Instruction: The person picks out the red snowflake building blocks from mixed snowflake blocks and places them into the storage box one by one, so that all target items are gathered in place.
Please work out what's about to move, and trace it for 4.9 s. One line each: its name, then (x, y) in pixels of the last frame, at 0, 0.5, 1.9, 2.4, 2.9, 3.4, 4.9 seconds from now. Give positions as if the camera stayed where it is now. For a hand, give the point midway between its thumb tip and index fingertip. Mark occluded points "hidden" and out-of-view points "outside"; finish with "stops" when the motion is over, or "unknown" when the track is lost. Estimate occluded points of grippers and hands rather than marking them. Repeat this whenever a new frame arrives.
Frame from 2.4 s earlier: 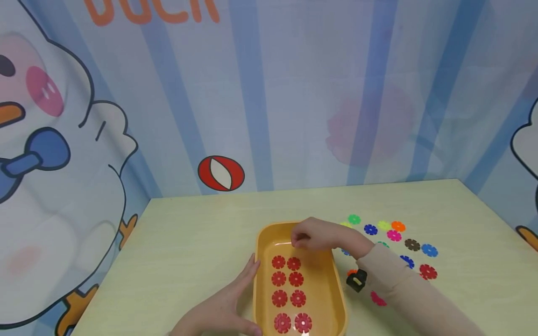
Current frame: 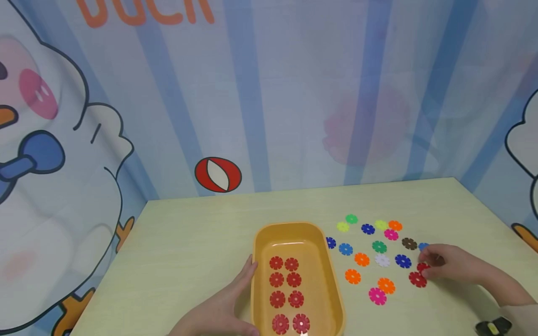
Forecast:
red snowflake block: (425, 269) (424, 267) (391, 255) (352, 261) (318, 281) (305, 296) (315, 313)
right hand: (407, 261) (408, 261) (375, 250) (343, 255) (311, 274) (298, 284) (303, 293)

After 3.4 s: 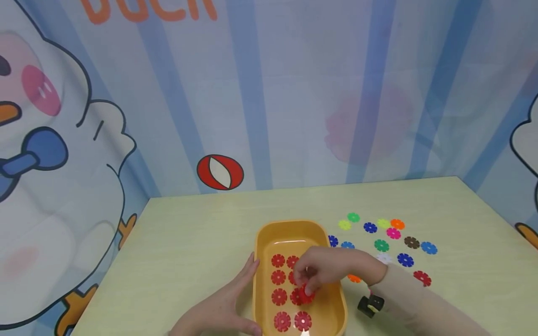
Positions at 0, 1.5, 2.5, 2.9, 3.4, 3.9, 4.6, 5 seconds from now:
red snowflake block: (307, 294) (317, 312) stops
right hand: (300, 282) (304, 292) (351, 259) (378, 258) (403, 262) (407, 269) stops

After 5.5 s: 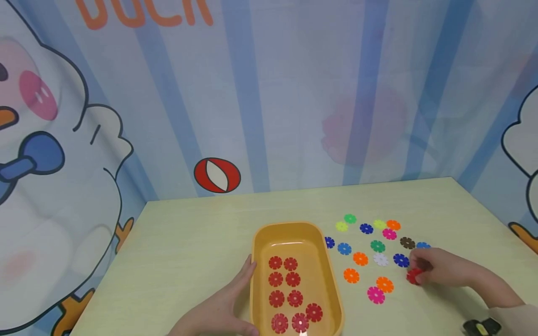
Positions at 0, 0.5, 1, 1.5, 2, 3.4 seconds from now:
red snowflake block: (414, 276) (398, 268) (365, 265) (331, 268) (307, 272) (308, 287)
right hand: (404, 267) (386, 259) (357, 257) (327, 259) (302, 261) (300, 274)

